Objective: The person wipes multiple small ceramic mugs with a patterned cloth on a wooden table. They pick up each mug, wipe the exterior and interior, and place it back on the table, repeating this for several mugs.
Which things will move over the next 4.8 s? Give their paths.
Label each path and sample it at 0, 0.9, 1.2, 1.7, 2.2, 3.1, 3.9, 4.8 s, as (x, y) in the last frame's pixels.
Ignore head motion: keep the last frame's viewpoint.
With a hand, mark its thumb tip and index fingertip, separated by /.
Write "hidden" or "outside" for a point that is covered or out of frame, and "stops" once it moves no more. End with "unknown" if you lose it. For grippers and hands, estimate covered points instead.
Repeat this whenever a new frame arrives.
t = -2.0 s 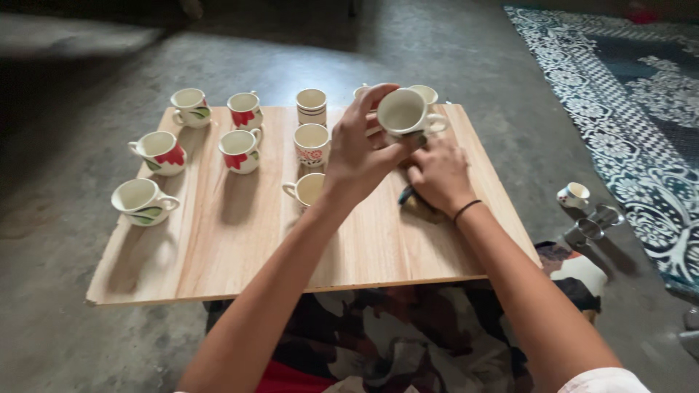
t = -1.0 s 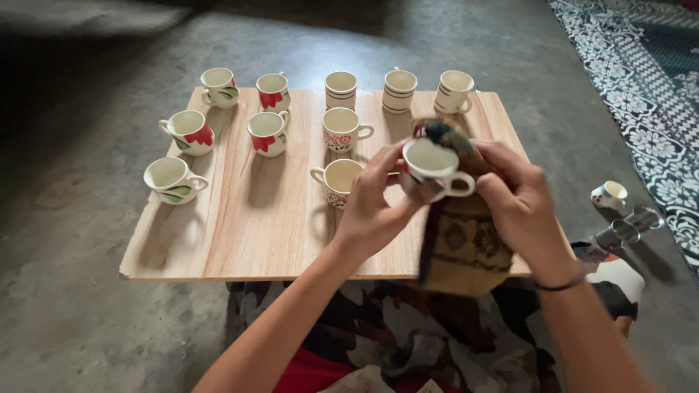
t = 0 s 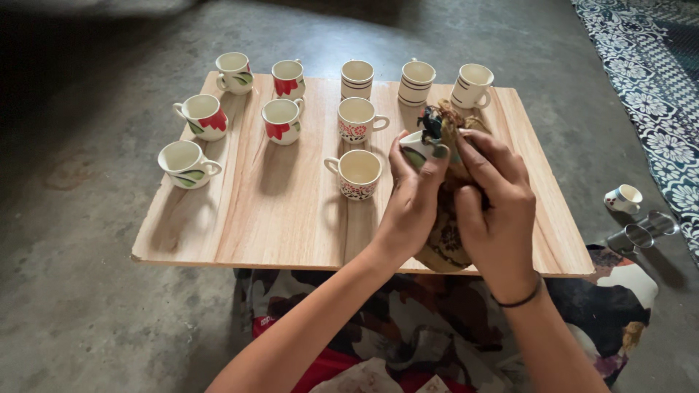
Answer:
white mug with red flower and green leaves: (421, 151) (440, 124) (455, 136) (475, 147) (454, 137) (476, 174) (458, 166) (462, 187)
patterned cloth: (448, 191) (461, 206) (464, 221) (478, 227) (465, 211) (483, 244) (538, 206) (486, 250)
left hand: (434, 154)/(410, 128) (443, 146)/(424, 102) (461, 152)/(448, 116) (492, 172)/(453, 104) (474, 153)/(427, 101) (478, 166)/(483, 143) (481, 217)/(464, 134) (490, 236)/(475, 144)
right hand: (470, 187)/(461, 139) (487, 196)/(483, 157) (500, 184)/(473, 169) (523, 183)/(495, 167) (492, 180)/(486, 157) (516, 177)/(480, 167) (531, 185)/(548, 154) (497, 194)/(514, 168)

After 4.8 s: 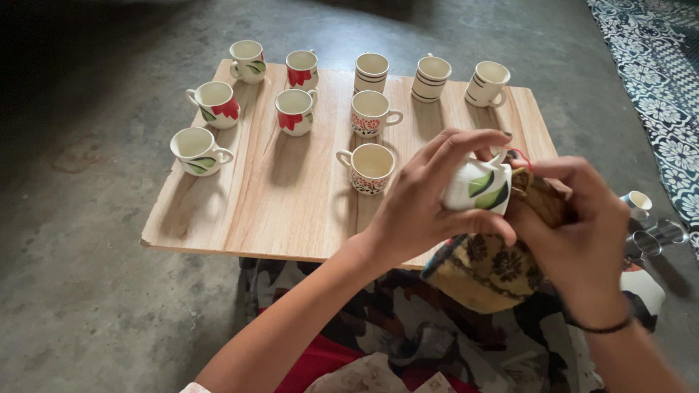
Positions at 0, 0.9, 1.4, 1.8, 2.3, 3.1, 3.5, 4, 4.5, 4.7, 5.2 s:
white mug with red flower and green leaves: (478, 187) (493, 198) (492, 186) (501, 218) (510, 188) (484, 202) (483, 186) (482, 193) (486, 216) (484, 194) (479, 228)
patterned cloth: (497, 251) (477, 279) (500, 237) (511, 280) (523, 247) (506, 285) (498, 244) (509, 244) (538, 261) (528, 239) (526, 258)
left hand: (506, 237)/(495, 144) (514, 206)/(491, 174) (479, 150)/(487, 169) (494, 263)/(514, 187) (476, 229)/(474, 153) (462, 231)/(487, 168) (468, 221)/(476, 144) (476, 214)/(484, 149) (479, 238)/(506, 189) (466, 218)/(463, 133) (464, 272)/(492, 198)
right hand: (510, 196)/(530, 170) (508, 213)/(518, 206) (504, 226)/(521, 215) (541, 220)/(559, 193) (531, 228)/(578, 215) (536, 227)/(540, 207) (480, 253)/(538, 206) (513, 239)/(526, 214) (534, 221)/(502, 200) (527, 219)/(547, 200) (526, 249)/(535, 222)

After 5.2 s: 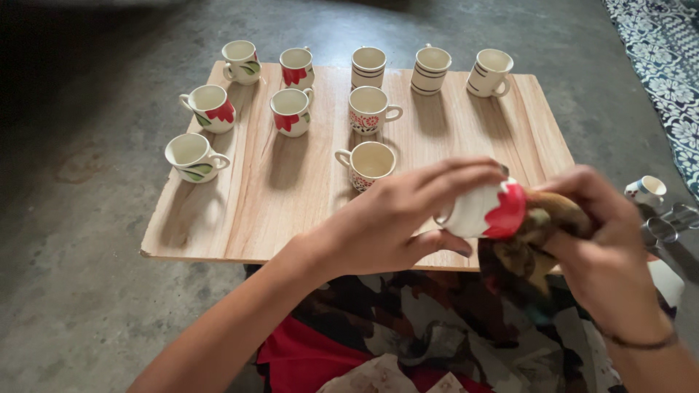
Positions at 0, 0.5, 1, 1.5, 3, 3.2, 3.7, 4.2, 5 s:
white mug with red flower and green leaves: (484, 210) (409, 183) (397, 188) (417, 189) (370, 179) (372, 176) (368, 173) (371, 171) (437, 183)
patterned cloth: (535, 240) (538, 229) (558, 231) (567, 199) (569, 319) (619, 205) (508, 191) (474, 203) (470, 204)
left hand: (471, 255)/(497, 179) (426, 219)/(436, 183) (419, 226)/(389, 154) (428, 225)/(399, 146) (388, 202)/(349, 156) (393, 199)/(355, 152) (385, 196)/(348, 149) (391, 191)/(354, 146) (451, 223)/(419, 144)
right hand: (534, 231)/(543, 204) (547, 232)/(486, 184) (595, 193)/(530, 177) (590, 240)/(607, 193) (563, 248)/(540, 218) (569, 207)/(550, 176) (544, 202)/(531, 175) (501, 236)/(502, 208) (491, 228)/(487, 184)

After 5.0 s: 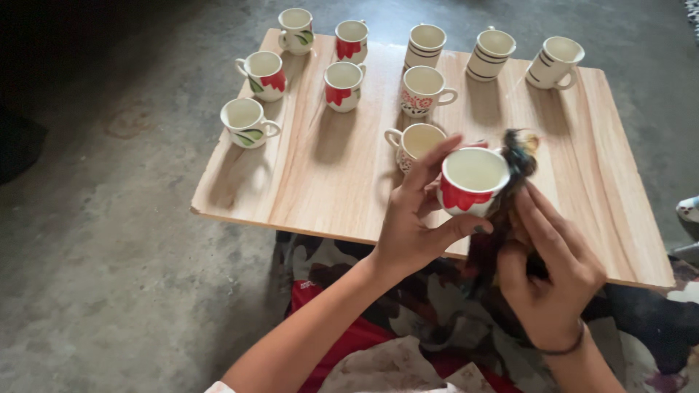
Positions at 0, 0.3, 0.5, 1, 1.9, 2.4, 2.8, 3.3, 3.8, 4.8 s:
white mug with red flower and green leaves: (472, 182) (489, 189) (496, 184) (490, 172) (491, 158) (471, 159) (480, 167) (501, 185) (506, 182) (517, 184)
patterned cloth: (505, 207) (540, 202) (534, 207) (525, 205) (532, 206) (560, 183) (516, 221) (527, 252) (528, 246) (530, 252)
left hand: (482, 226)/(456, 139) (505, 230)/(482, 146) (512, 222)/(483, 138) (511, 209)/(478, 128) (507, 198)/(475, 115) (486, 184)/(462, 122) (478, 173)/(474, 141) (501, 217)/(502, 149) (505, 204)/(502, 143) (499, 216)/(524, 148)
right hand: (524, 235)/(526, 188) (544, 237)/(537, 206) (551, 241)/(553, 203) (556, 226)/(552, 184) (574, 210)/(567, 171) (596, 188)/(625, 136) (542, 205)/(531, 168) (527, 213)/(517, 191) (539, 211)/(533, 191) (552, 215)/(547, 199)

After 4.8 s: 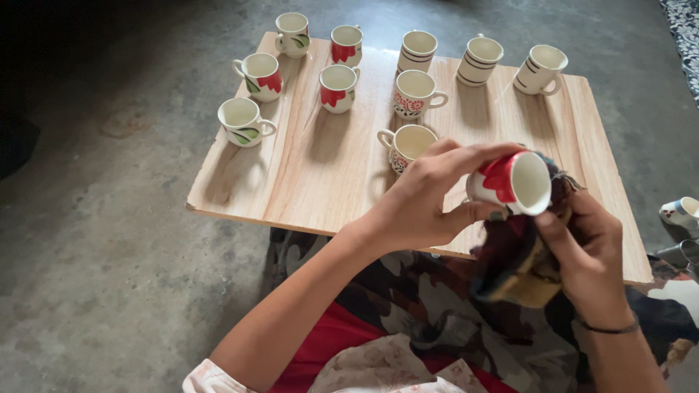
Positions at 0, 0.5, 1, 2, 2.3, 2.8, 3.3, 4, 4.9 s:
white mug with red flower and green leaves: (510, 183) (503, 181) (504, 185) (479, 170) (482, 182) (472, 183) (495, 182) (491, 173) (440, 159)
patterned cloth: (522, 251) (536, 213) (518, 253) (515, 190) (516, 202) (505, 197) (522, 216) (515, 211) (568, 199)
left hand: (492, 215)/(516, 147) (494, 207)/(502, 140) (487, 211)/(516, 148) (485, 203)/(483, 135) (481, 209)/(492, 148) (474, 209)/(477, 143) (490, 215)/(506, 149) (488, 200)/(482, 107) (464, 190)/(423, 104)
right hand: (543, 214)/(537, 199) (541, 204)/(560, 183) (526, 211)/(522, 192) (534, 233)/(521, 199) (541, 212)/(524, 171) (535, 230)/(513, 181) (556, 227)/(551, 186) (542, 223)/(527, 177) (593, 178)/(605, 160)

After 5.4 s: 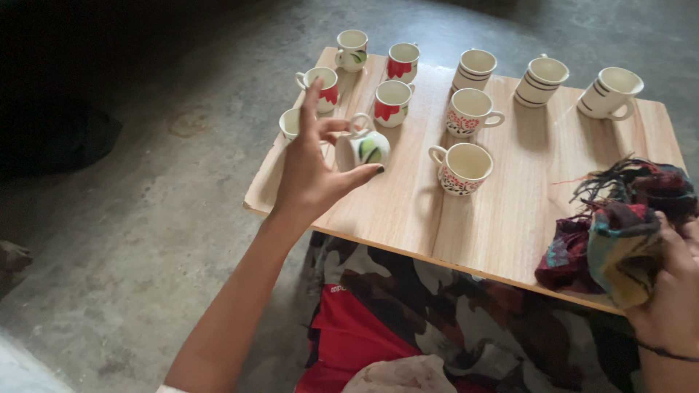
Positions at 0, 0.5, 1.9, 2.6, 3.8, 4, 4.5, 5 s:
white mug with red flower and green leaves: (364, 152) (373, 151) (384, 156) stops
patterned cloth: (617, 235) (604, 237) (614, 246) (609, 249) (603, 246) (604, 247) (602, 246) (608, 246)
white mug with red flower and green leaves: (291, 124) (291, 124) (291, 124) (301, 138) stops
white mug with red flower and green leaves: (321, 90) (321, 90) (321, 90) (321, 90) (334, 98) (332, 98) (326, 97) (326, 97)
white mug with red flower and green leaves: (392, 103) (392, 103) (392, 103) (392, 103) (392, 103) (392, 103) (401, 106) (398, 118)
left hand: (379, 169)/(317, 78) (384, 175)/(383, 76) (339, 143)/(329, 74) (305, 163)/(304, 110) (343, 112)/(340, 77) (380, 100)/(373, 48) (412, 118)/(407, 88) (451, 71)/(416, 72)
right hand: (660, 219)/(657, 218) (645, 227)/(631, 221) (664, 242)/(637, 237) (652, 252)/(626, 246) (651, 252)/(623, 246) (649, 253)/(620, 245) (641, 258)/(629, 243) (653, 237)/(621, 235)

